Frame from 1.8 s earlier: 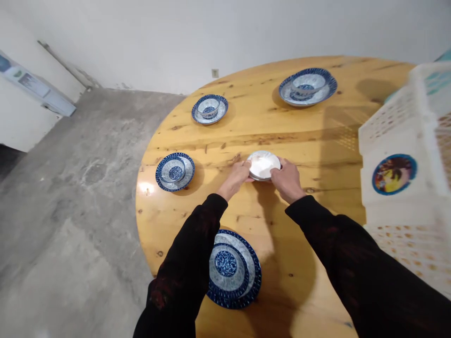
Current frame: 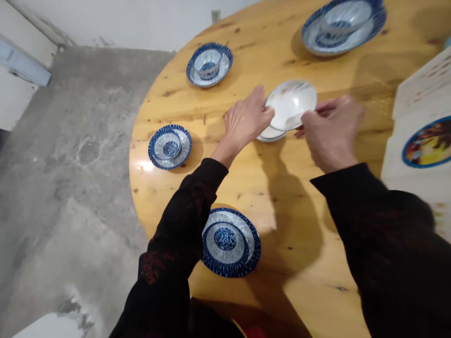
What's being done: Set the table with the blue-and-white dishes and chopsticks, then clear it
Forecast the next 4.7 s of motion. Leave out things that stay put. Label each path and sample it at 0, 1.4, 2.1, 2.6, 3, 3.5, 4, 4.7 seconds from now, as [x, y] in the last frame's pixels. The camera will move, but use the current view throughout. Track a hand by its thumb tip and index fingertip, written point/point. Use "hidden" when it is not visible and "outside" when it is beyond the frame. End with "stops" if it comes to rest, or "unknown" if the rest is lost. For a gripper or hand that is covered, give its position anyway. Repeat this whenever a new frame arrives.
small white dish: [290, 104] [295, 276] [294, 274] [288, 264] stops
left hand: [265, 109]/[266, 107] [276, 282]/[274, 289] [277, 282]/[275, 289] [265, 303]/[263, 311] [249, 304]/[249, 310] outside outside outside/[155, 331]

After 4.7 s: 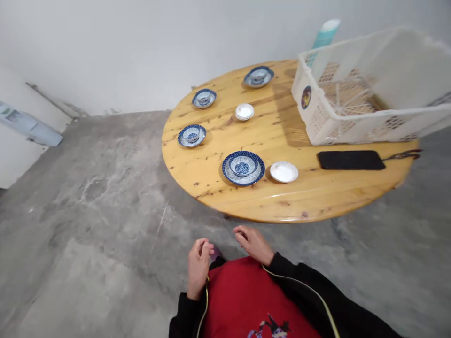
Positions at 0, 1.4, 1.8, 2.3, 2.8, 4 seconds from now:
small white dish: [245, 111] [245, 111] [245, 111] [245, 111] [245, 111] [222, 131]
left hand: [209, 241]/[211, 243] [186, 170]/[189, 174] [194, 158]/[196, 162] [192, 123]/[193, 126] [220, 111]/[221, 115] [214, 125]/[212, 129]
right hand: [237, 234]/[233, 236] [190, 174]/[186, 176] [198, 162]/[195, 163] [211, 140]/[213, 143] [245, 118]/[246, 120] [224, 134]/[220, 136]

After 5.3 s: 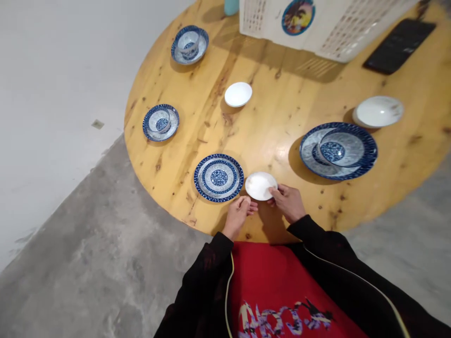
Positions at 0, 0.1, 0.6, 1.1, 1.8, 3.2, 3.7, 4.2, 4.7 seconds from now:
small white dish: [261, 186] [261, 182] [260, 183] [262, 184] [260, 182] [260, 179] [260, 177] stops
left hand: [251, 195]/[253, 203] [256, 190]/[258, 200] [231, 191]/[244, 195] [229, 193]/[242, 196] [255, 188]/[257, 200] [257, 186]/[261, 198] [257, 184]/[262, 196] stops
right hand: [267, 188]/[268, 192] [267, 184]/[268, 189] [269, 186]/[269, 189] [268, 187]/[268, 189] [268, 185]/[273, 193] [273, 182]/[268, 180] [273, 180]/[269, 178] stops

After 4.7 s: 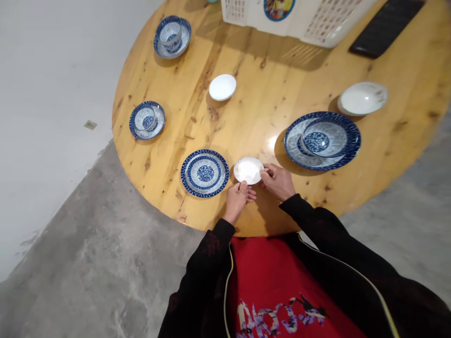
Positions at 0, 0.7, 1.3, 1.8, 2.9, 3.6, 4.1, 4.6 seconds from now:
left hand: [246, 178]/[250, 189] [230, 212]/[232, 220] [218, 220]/[221, 225] [166, 251]/[173, 251] [129, 192]/[134, 196] [133, 131]/[133, 138] [135, 128]/[134, 134] [123, 120]/[129, 127]
right hand: [260, 173]/[256, 170] [266, 198]/[261, 202] [247, 212]/[242, 213] [195, 245]/[194, 243] [138, 193]/[138, 195] [146, 140]/[151, 146] [148, 138]/[151, 144] [179, 131]/[179, 136]

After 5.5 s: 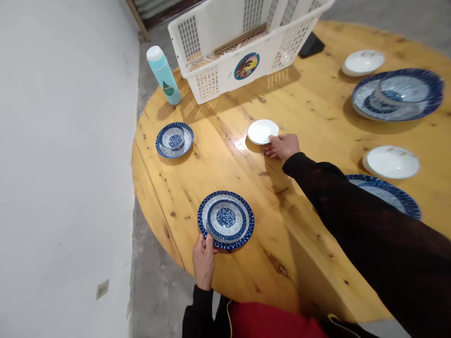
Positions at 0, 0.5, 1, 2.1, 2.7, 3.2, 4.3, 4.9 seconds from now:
small white dish with green motif: [263, 131] [265, 134] hidden [283, 234] [279, 230] [276, 228] [281, 227] [281, 226]
left hand: [210, 233]/[211, 245] [183, 234]/[187, 234] [191, 242]/[193, 237] unknown

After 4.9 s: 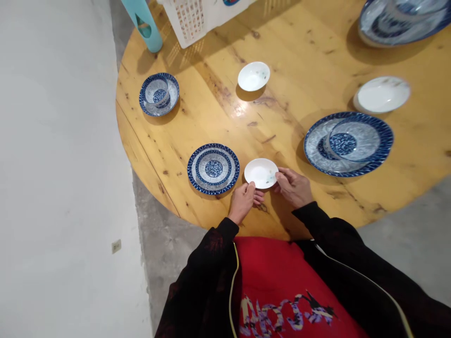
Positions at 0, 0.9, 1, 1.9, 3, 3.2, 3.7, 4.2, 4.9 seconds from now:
small white dish with green motif: [254, 76] [254, 76] [248, 81] [193, 208] [165, 224] [163, 213] [151, 152] [166, 129] [166, 125]
left hand: [254, 182]/[258, 192] [250, 196]/[254, 203] [250, 196]/[254, 204] unknown
right hand: [277, 174]/[272, 173] [258, 95]/[256, 101] [255, 92]/[254, 99] [210, 202]/[217, 202] [182, 218]/[187, 221] [180, 209]/[183, 209] [168, 161]/[171, 166] [178, 140]/[180, 141] [181, 138]/[180, 141]

